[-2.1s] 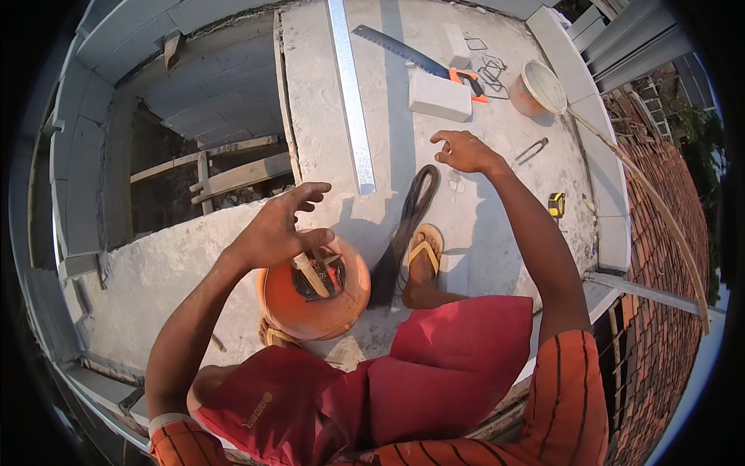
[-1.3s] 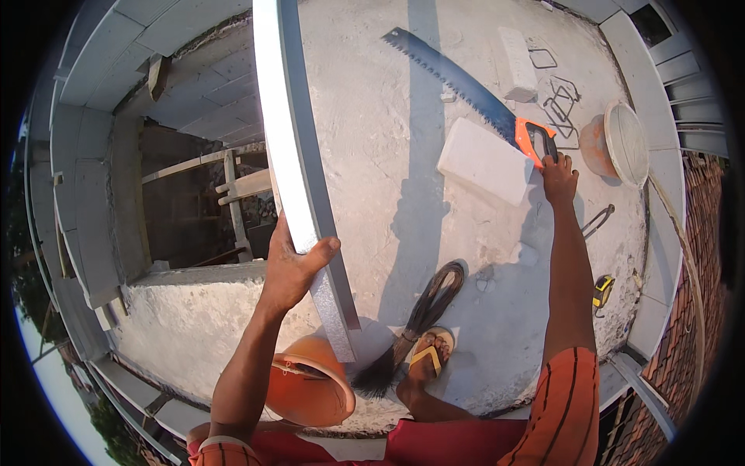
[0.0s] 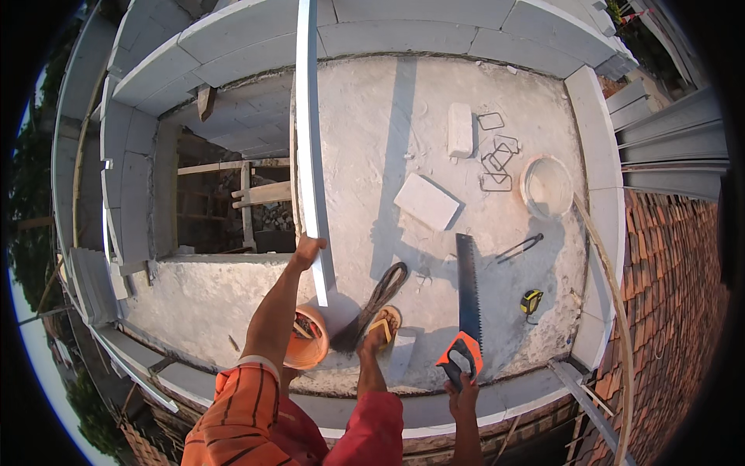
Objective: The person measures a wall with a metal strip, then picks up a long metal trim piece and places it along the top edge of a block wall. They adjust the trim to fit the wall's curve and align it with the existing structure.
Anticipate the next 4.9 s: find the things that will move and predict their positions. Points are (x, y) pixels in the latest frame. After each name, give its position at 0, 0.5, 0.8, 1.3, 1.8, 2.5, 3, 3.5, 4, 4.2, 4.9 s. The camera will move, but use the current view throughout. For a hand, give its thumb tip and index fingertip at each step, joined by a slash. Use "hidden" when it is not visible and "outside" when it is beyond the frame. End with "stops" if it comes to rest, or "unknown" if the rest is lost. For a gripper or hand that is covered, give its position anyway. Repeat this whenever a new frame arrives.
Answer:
long silver metal channel: (307, 140) (312, 141) (311, 142) (368, 129) (396, 147) (400, 167) outside stops
hand saw with orange handle: (468, 312) (467, 312) (469, 311) (467, 311) (470, 312) (477, 308) (499, 249) (351, 27) outside outside (559, 53)
left hand: (323, 247)/(324, 246) (328, 245)/(328, 235) (329, 247)/(328, 239) (388, 250)/(378, 235) (419, 240)/(408, 223) (431, 245)/(402, 225) (378, 242)/(347, 207) (286, 118)/(268, 95) (291, 63)/(281, 44) (308, 16)/outside (304, 12)/outside
right hand: (464, 373)/(466, 371) (448, 379)/(477, 368) (445, 384)/(469, 369) (441, 381)/(460, 372) (447, 384)/(465, 377) (467, 361)/(470, 360) (476, 356)/(472, 363) (356, 155)/(360, 168) (380, 48)/(385, 65) (473, 63)/(471, 75) (560, 67)/(553, 80)

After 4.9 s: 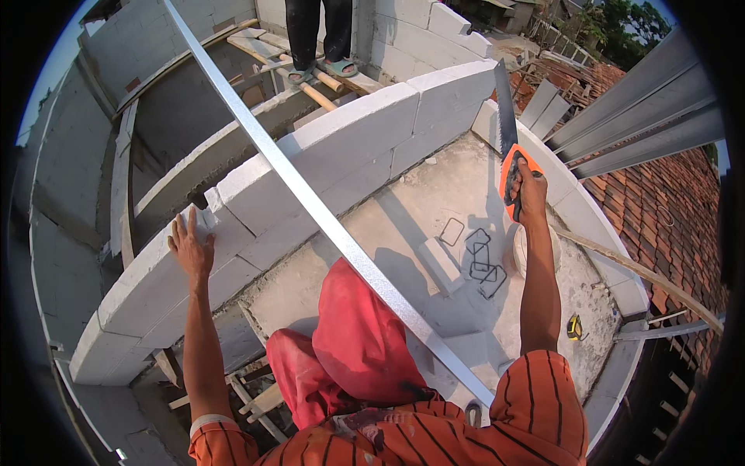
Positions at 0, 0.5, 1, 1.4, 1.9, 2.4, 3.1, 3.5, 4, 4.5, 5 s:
long silver metal channel: (293, 181) (293, 181) (293, 181) (293, 181) (293, 181) (293, 181) (305, 175) (302, 172) (300, 169) (297, 165) (303, 178)
hand saw with orange handle: (509, 140) (486, 255) (471, 265) stops
left hand: (210, 239)/(191, 209) (213, 238)/(193, 208) (213, 238)/(193, 210) (218, 235)/(196, 208) (207, 245)/(189, 211) (210, 241)/(191, 206) (212, 239)/(192, 207) (219, 225)/(198, 210) (220, 223)/(200, 208) (216, 227)/(197, 216) (211, 231)/(184, 211)
right hand: (520, 157)/(520, 177) (487, 303)/(493, 296) (453, 316)/(455, 308) (440, 305)/(429, 302) (461, 200)/(473, 177) (417, 278)/(419, 234) (428, 341)/(427, 301) unknown

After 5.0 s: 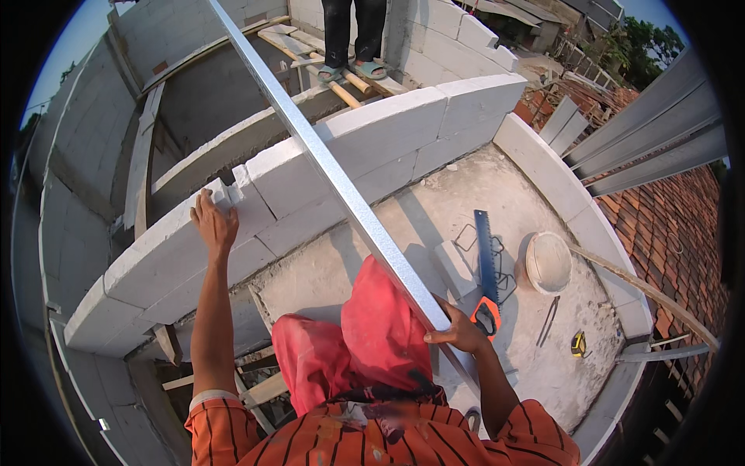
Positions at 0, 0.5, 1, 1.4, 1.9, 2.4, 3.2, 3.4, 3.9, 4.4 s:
long silver metal channel: (327, 165) (296, 161) (274, 130) (291, 120) (282, 139) (284, 131) (279, 124) (285, 117) (274, 123) (270, 128)
left hand: (230, 210)/(205, 187) (232, 208)/(214, 184) (241, 205)/(221, 179) (230, 216)/(211, 187) (247, 215)/(220, 193) (244, 207)/(218, 184) stops
right hand: (427, 340)/(430, 295) (435, 332)/(431, 302) (443, 308)/(453, 285) (437, 318)/(453, 290) (437, 335)/(435, 316) (437, 331)/(434, 312) (440, 323)/(443, 297) (442, 318)/(455, 286) (432, 321)/(436, 293) (434, 320)/(435, 298)

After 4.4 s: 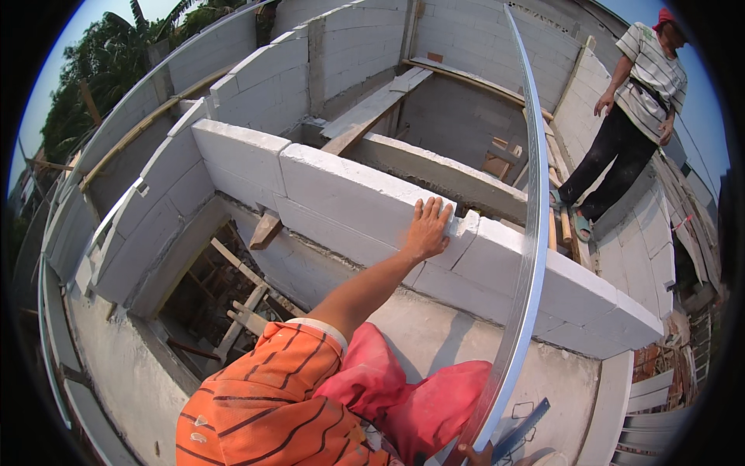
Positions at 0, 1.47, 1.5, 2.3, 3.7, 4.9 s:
long silver metal channel: (537, 227) (535, 223) (535, 223) (535, 232) (533, 230) (535, 256)
right hand: (461, 440)/(474, 428) (449, 444)/(462, 427) (450, 444)/(462, 427) (449, 447)/(463, 431) (449, 451)/(468, 443) (455, 452)/(466, 436)

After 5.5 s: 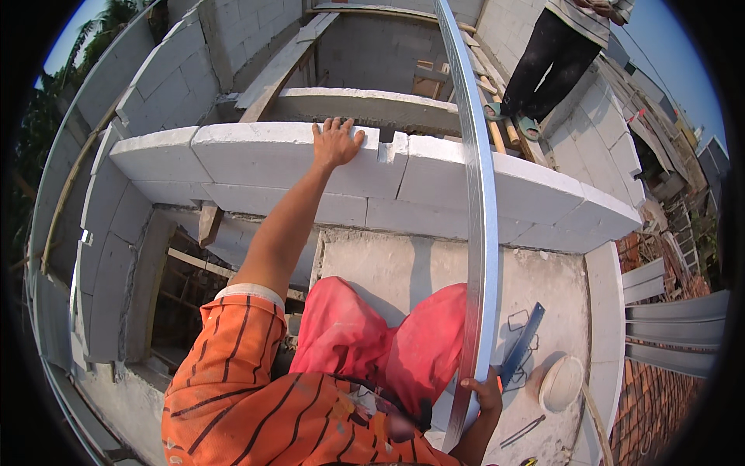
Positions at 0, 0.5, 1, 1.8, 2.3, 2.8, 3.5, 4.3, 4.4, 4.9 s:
long silver metal channel: (480, 169) (479, 167) (471, 134) (469, 150) (469, 158) (468, 142) (468, 143) (467, 150) (470, 137) (466, 136)
left hand: (359, 134)/(348, 118) (358, 134)/(346, 119) (410, 148)/(401, 116) (440, 62)/(434, 21) (407, 109)/(402, 108) (359, 135)/(351, 120) (358, 135)/(351, 123) (423, 66)/(421, 54) (432, 68)/(428, 50) (399, 69)/(395, 58)
right hand: (464, 384)/(467, 363) (461, 383)/(468, 363) (456, 370)/(458, 352) (454, 378)/(458, 355) (454, 382)/(458, 356) (449, 382)/(455, 359) (451, 382)/(455, 361) (455, 383)/(461, 362) (454, 381)/(458, 356) (454, 374)/(468, 353)

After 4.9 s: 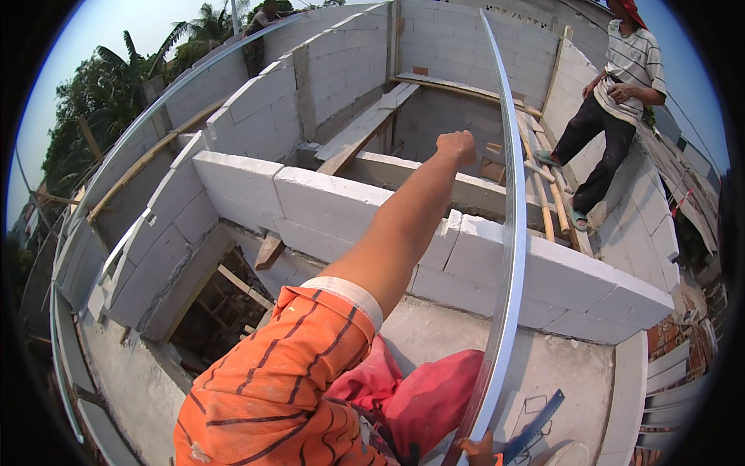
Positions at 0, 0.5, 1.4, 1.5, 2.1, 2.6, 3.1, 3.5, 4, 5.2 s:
left hand: (464, 153)/(462, 143) (456, 158)/(457, 153) (423, 187)/(419, 182) (417, 197)/(412, 192) (416, 204)/(413, 198) stops

